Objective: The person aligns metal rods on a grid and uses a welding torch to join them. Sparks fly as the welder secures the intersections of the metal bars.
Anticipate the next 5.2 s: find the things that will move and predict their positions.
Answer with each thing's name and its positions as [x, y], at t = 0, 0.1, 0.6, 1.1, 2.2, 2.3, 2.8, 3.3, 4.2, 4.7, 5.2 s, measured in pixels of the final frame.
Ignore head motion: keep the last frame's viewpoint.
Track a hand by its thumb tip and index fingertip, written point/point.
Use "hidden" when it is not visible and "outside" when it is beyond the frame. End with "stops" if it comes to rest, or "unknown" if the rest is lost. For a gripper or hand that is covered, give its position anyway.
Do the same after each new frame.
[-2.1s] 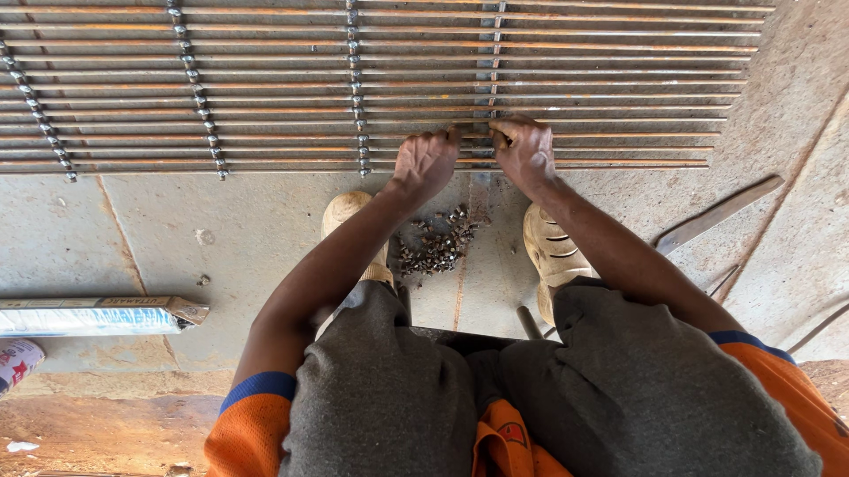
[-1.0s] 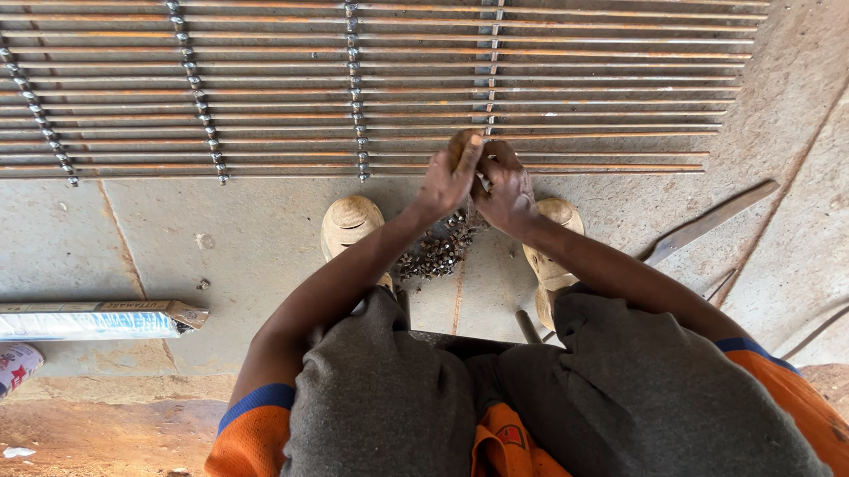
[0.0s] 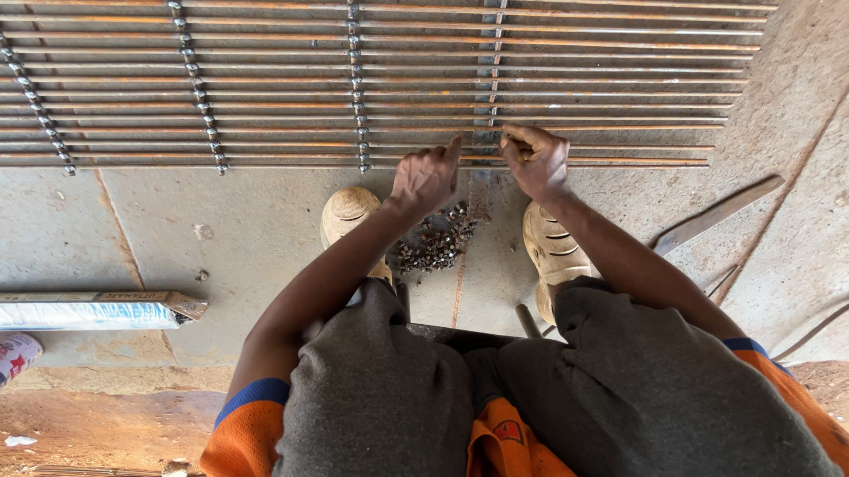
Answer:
left hand: [451, 158]/[455, 134] [446, 161]/[454, 133] [450, 154]/[451, 136] [446, 151]/[451, 130] [458, 133]/[470, 139] [456, 132]/[467, 141] [450, 154]/[454, 148] [444, 155]/[446, 144] [450, 151]/[449, 145] [471, 145]/[475, 135] [448, 138]/[459, 145]
right hand: [507, 133]/[505, 128] [508, 135]/[502, 129] [496, 136]/[493, 128] [500, 142]/[496, 133] [468, 165]/[463, 158] [471, 161]/[469, 155] [511, 144]/[503, 139] [495, 139]/[496, 132] [507, 144]/[499, 140] [473, 171]/[471, 164] [500, 153]/[494, 148]

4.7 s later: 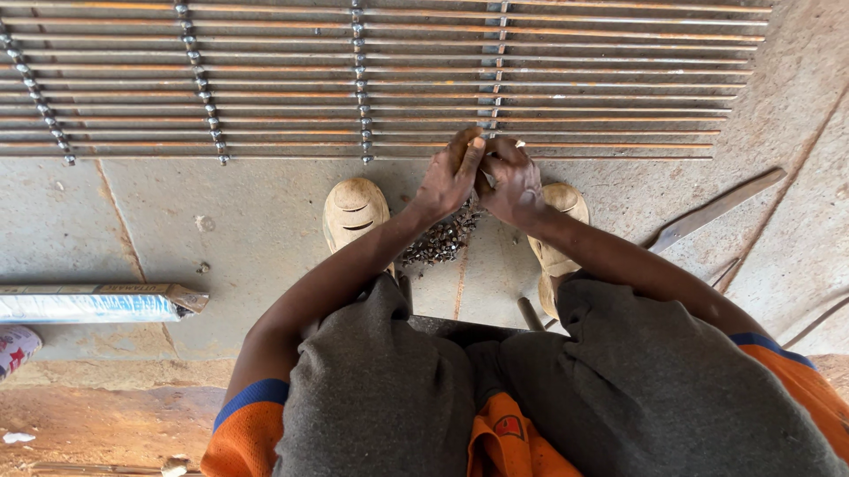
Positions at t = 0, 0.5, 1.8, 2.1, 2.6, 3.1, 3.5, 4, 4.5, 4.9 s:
left hand: [473, 140]/[477, 129] [450, 132]/[461, 139] [446, 162]/[448, 144] [445, 158]/[452, 140] [449, 151]/[450, 139] [437, 108]/[483, 116] [430, 104]/[476, 106] [402, 141]/[409, 142] [392, 153]/[394, 148] [391, 156]/[391, 148]
right hand: [475, 166]/[473, 159] [503, 148]/[497, 143] [504, 146]/[497, 135] [505, 147]/[500, 139] [509, 147]/[498, 139] [481, 157]/[483, 145] [493, 141]/[483, 141] [505, 145]/[500, 143] [492, 153]/[490, 148] [500, 161]/[491, 150]

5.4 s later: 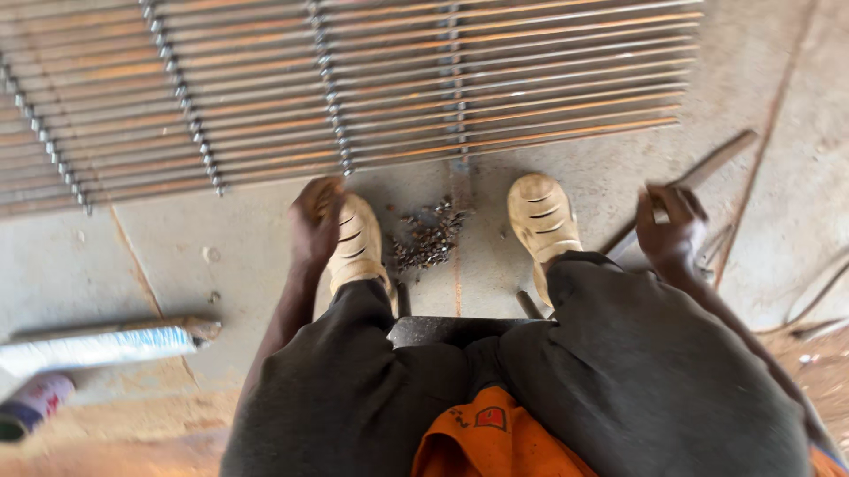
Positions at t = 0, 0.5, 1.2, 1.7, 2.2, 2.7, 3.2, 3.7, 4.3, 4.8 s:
blue welding electrode holder: hidden [668, 260] [774, 264] [617, 69] [559, 31] [567, 37] [576, 36] [575, 37] [569, 43] [560, 50]
left hand: [338, 195]/[336, 185] [267, 211]/[263, 200] [362, 207]/[365, 184] [584, 195]/[578, 122] [542, 122]/[531, 69] [490, 66]/[498, 71] outside outside outside outside
right hand: [643, 195]/[645, 193] [630, 303]/[664, 305] [791, 274]/[740, 244] [564, 157]/[665, 43] [517, 104]/[605, 8] [521, 102]/[607, 14] [527, 108]/[612, 22] [525, 109]/[610, 26] [523, 113]/[601, 29] [519, 118]/[595, 35]

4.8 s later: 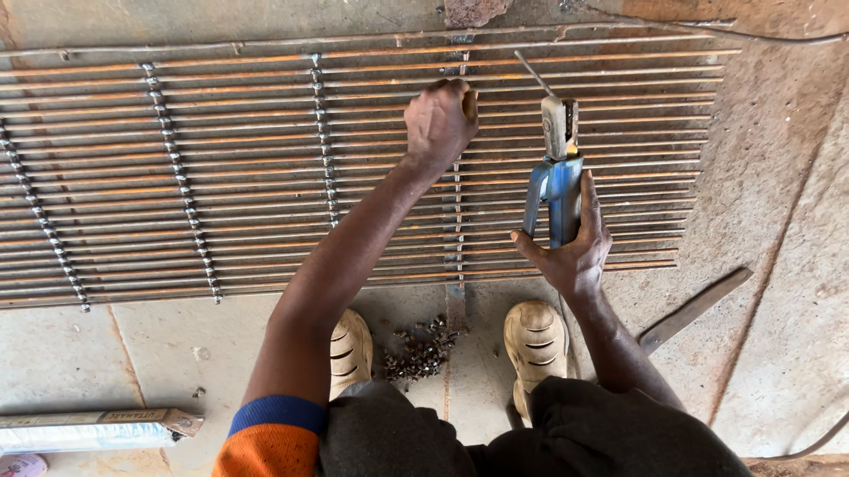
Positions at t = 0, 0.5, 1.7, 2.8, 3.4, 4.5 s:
left hand: [466, 87]/[464, 92] [461, 57]/[457, 47] [448, 61]/[454, 53] [439, 74]/[447, 64] [444, 74]/[449, 55] [449, 52]/[445, 57]

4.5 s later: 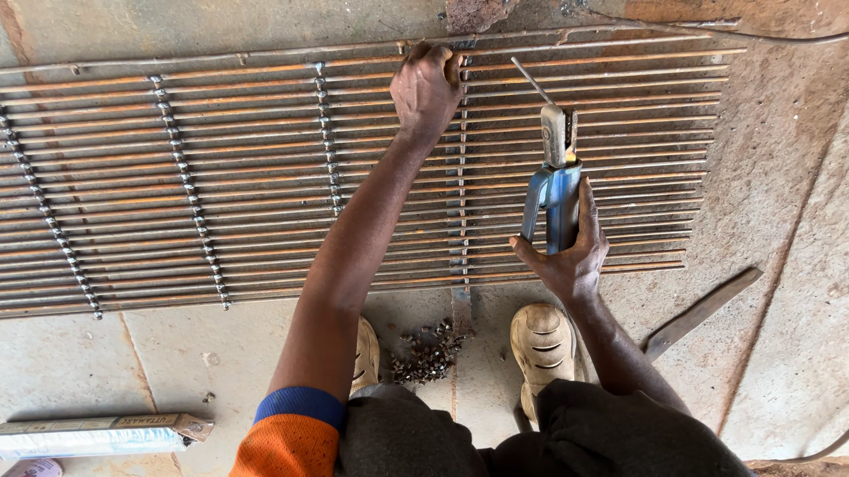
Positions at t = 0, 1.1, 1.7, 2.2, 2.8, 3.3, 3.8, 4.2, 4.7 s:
blue welding electrode holder: [557, 187] [563, 187] [562, 186] [563, 187] [566, 184] [565, 185] [551, 178] [573, 139] [588, 138]
left hand: [451, 55]/[447, 61] [442, 66]/[441, 66] [448, 62]/[462, 49] [444, 72]/[458, 57] [438, 75]/[452, 65] [445, 85]/[452, 59] [494, 175]/[507, 177] [545, 202]/[548, 145] [573, 204]/[557, 144]
right hand: [512, 241]/[585, 182] [516, 239]/[590, 182] [517, 238]/[590, 182] [517, 239]/[591, 183] [517, 236]/[594, 181] [517, 238]/[594, 183] [519, 227]/[587, 174] [538, 193]/[613, 147] [557, 193]/[632, 137]

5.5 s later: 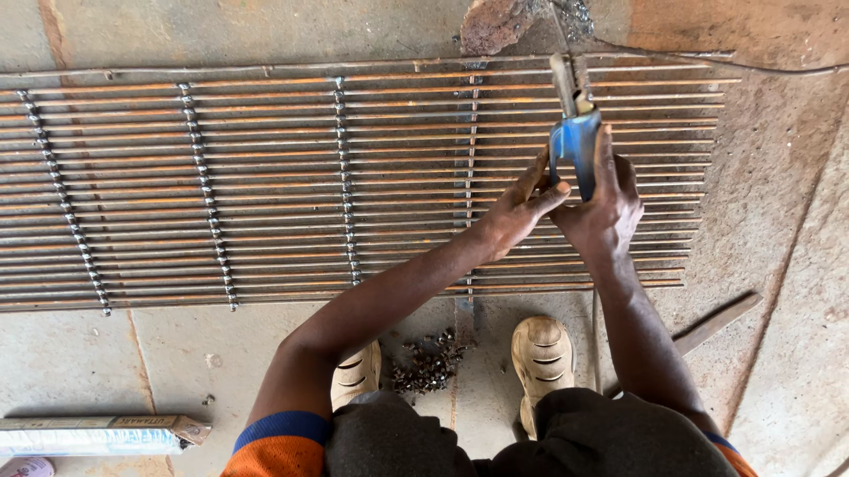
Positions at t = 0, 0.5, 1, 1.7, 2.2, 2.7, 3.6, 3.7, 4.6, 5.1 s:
blue welding electrode holder: [574, 135] [592, 127] [574, 137] [584, 138] [576, 160] [516, 171] [516, 174] [514, 175] [512, 173] [523, 177]
left hand: [562, 187]/[548, 144] [570, 190]/[556, 150] [563, 190]/[551, 151] [566, 193]/[557, 155] [561, 207]/[553, 169] [526, 210]/[519, 187] [525, 212]/[524, 185] [524, 211]/[525, 187] [523, 214]/[521, 190] [532, 225]/[518, 195]
right hand: [549, 182]/[614, 127] [547, 173]/[625, 122] [549, 178]/[612, 131] [547, 191]/[620, 136] [540, 193]/[601, 150] [506, 228]/[541, 164] [508, 234]/[540, 166] [508, 236]/[539, 166] [503, 236]/[538, 166] [514, 235]/[553, 172]

